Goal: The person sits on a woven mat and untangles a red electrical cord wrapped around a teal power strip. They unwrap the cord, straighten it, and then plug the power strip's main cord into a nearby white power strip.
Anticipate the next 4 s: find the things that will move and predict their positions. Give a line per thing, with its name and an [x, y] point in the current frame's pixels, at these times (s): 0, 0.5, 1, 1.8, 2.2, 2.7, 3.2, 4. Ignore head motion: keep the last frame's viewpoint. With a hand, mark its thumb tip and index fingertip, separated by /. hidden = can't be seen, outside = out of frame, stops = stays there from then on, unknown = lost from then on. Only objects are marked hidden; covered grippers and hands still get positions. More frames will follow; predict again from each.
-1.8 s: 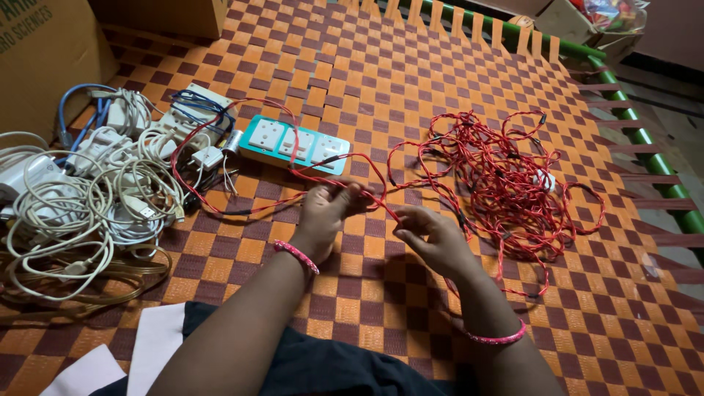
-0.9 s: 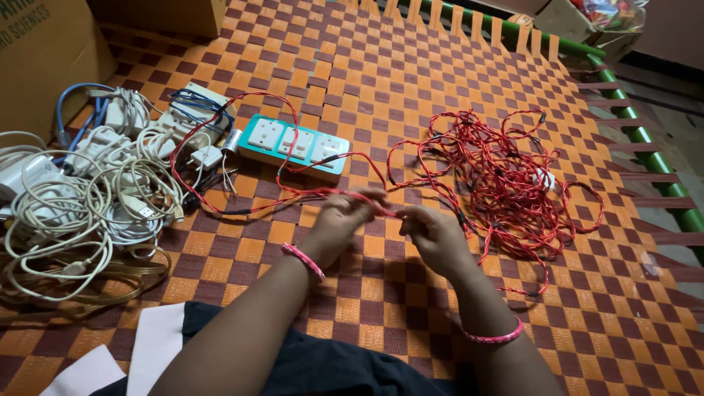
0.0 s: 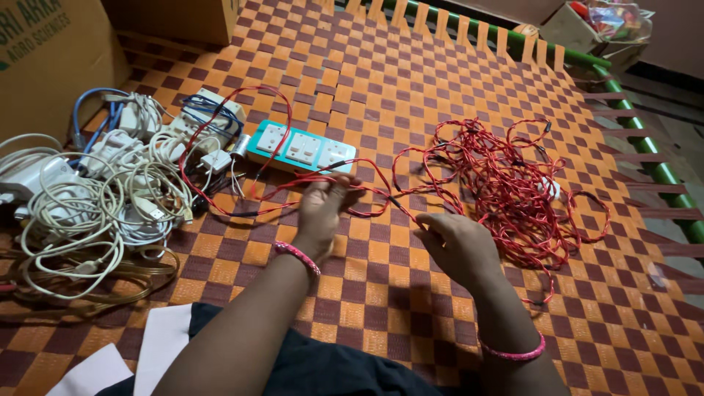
left hand: [344, 176]/[353, 178] [383, 208]/[389, 207] [369, 196]/[375, 198] [355, 187]/[360, 185] [393, 234]/[400, 220] [371, 199]/[376, 197] [356, 188]/[362, 188] [376, 202]/[390, 203]
right hand: [416, 232]/[419, 219] [408, 235]/[408, 221] [407, 235]/[410, 219] [422, 219]/[422, 210] [423, 226]/[415, 215] [416, 224]/[413, 212] [409, 236]/[407, 221] [408, 231]/[402, 219]

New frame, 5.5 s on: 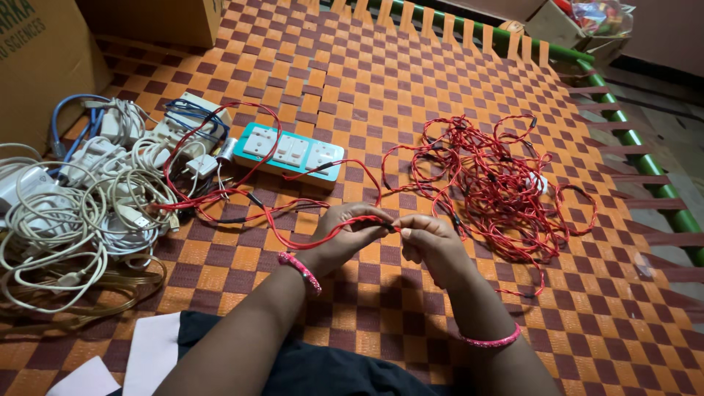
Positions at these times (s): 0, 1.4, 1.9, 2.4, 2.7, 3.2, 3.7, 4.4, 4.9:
left hand: [385, 229]/[389, 221] [387, 224]/[392, 220] [385, 224]/[392, 213] [389, 223]/[388, 211] [388, 221]/[391, 216] [385, 214]/[388, 213] [368, 200]/[372, 184] [364, 201]/[370, 186] [345, 188]/[354, 188]
right hand: [407, 231]/[396, 228] [399, 239]/[388, 243] [406, 227]/[396, 227] [402, 224]/[398, 215] [401, 226]/[395, 216] [401, 230]/[396, 218] [394, 236]/[392, 231] [415, 219]/[411, 209] [399, 235]/[394, 225]

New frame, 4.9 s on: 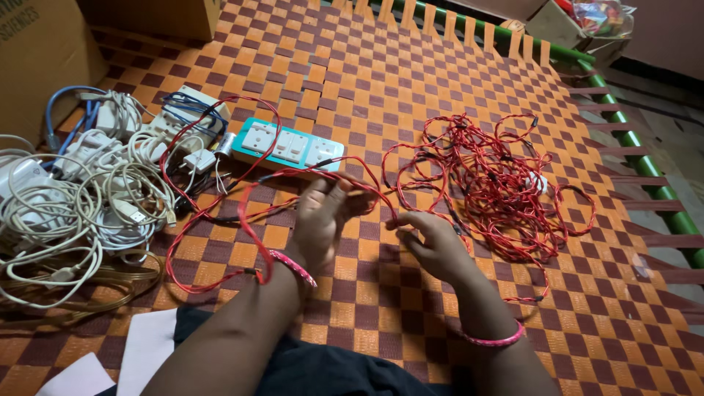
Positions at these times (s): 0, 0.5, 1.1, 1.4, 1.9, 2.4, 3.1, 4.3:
left hand: [344, 183]/[353, 184] [377, 210]/[386, 193] [382, 213]/[388, 205] [384, 216]/[390, 212] [348, 183]/[359, 179] [379, 204]/[382, 176] [384, 213]/[388, 187] [358, 191]/[331, 156]
right hand: [398, 231]/[393, 221] [396, 235]/[388, 228] [395, 229]/[388, 231] [390, 233]/[387, 234] [423, 213]/[422, 200] [422, 211]/[418, 206] [407, 230]/[393, 232] [397, 232]/[391, 222]

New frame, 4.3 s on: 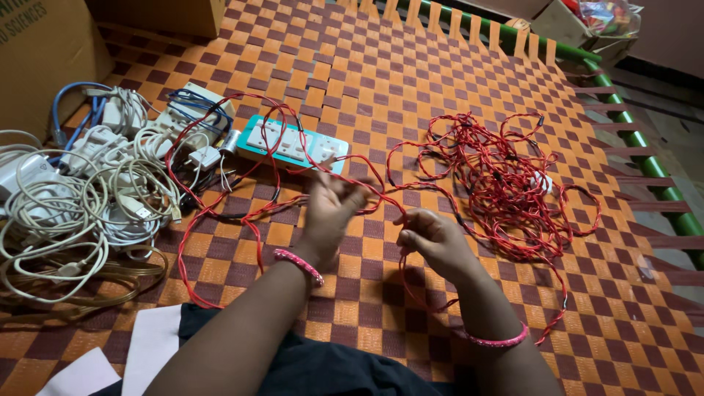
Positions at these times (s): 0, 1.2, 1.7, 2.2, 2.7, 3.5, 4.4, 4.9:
tangled red electrical cord: [484, 183] [483, 181] [484, 182] [486, 181] [484, 180] [485, 174] [501, 169] [484, 168]
left hand: [363, 191]/[336, 157] [399, 224]/[406, 217] [377, 204]/[382, 194] [369, 195]/[378, 189] [376, 205]/[380, 194] [365, 200]/[367, 198] [350, 191]/[351, 185] [354, 191]/[352, 183]
right hand: [401, 232]/[395, 223] [393, 239]/[387, 240] [398, 235]/[390, 227] [411, 235]/[397, 223] [409, 220]/[406, 213] [408, 224]/[406, 205] [418, 210]/[414, 209] [425, 207]/[427, 198]

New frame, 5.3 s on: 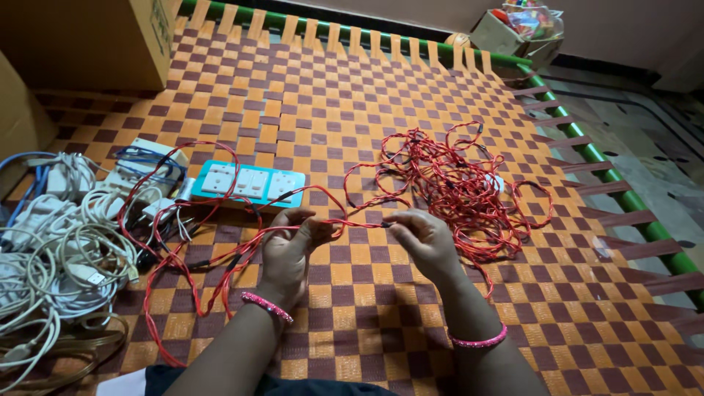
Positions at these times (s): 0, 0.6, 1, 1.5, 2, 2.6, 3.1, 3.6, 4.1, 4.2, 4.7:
left hand: [311, 219]/[311, 213] [322, 221]/[333, 217] [335, 228]/[343, 218] [336, 239]/[343, 230] [286, 246]/[270, 224] [365, 282]/[352, 230] [254, 232]/[235, 209] [235, 243]/[224, 227] [249, 242]/[236, 232] [259, 226]/[250, 222] [365, 284]/[368, 267]
right hand: [393, 228]/[388, 221] [422, 211]/[418, 212] [433, 207]/[428, 205] [525, 193]/[521, 193] [500, 198]/[500, 194] [395, 235]/[392, 202] [379, 270]/[348, 253] [465, 230]/[452, 204] [497, 208]/[496, 199] [480, 208]/[477, 205] [376, 261]/[362, 247]

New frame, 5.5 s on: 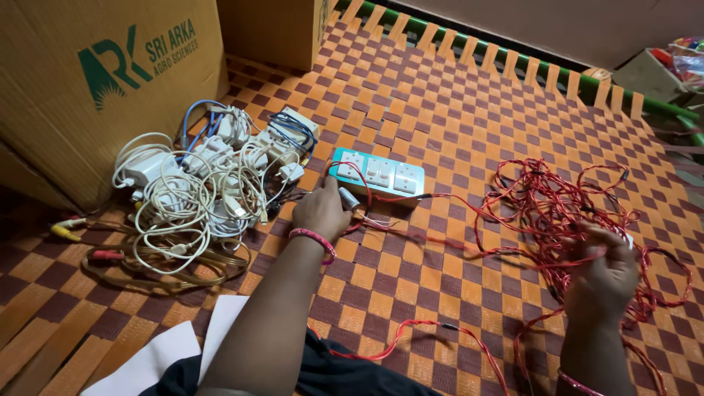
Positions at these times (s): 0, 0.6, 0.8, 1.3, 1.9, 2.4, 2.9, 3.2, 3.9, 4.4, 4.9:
small silver cylindrical capacitor with white wires: [348, 198] [378, 175] [452, 225] [417, 186] [231, 149] stops
left hand: [348, 211]/[330, 189] [383, 194]/[368, 159] [444, 243]/[441, 203] [407, 208]/[402, 176] [279, 147]/[221, 148] [356, 166]/[350, 141] [469, 277]/[493, 249] [420, 233]/[429, 211] [360, 206]/[359, 204] [404, 290]/[390, 275] [471, 341]/[466, 338]
right hand: [591, 241]/[589, 233] [571, 242]/[569, 228] [501, 266]/[501, 239] [461, 263]/[462, 234] [446, 269]/[443, 245] [450, 267]/[447, 246] [451, 296]/[445, 261] [464, 382]/[436, 343] [589, 247]/[584, 241] [612, 265]/[616, 242] [510, 253]/[535, 234]

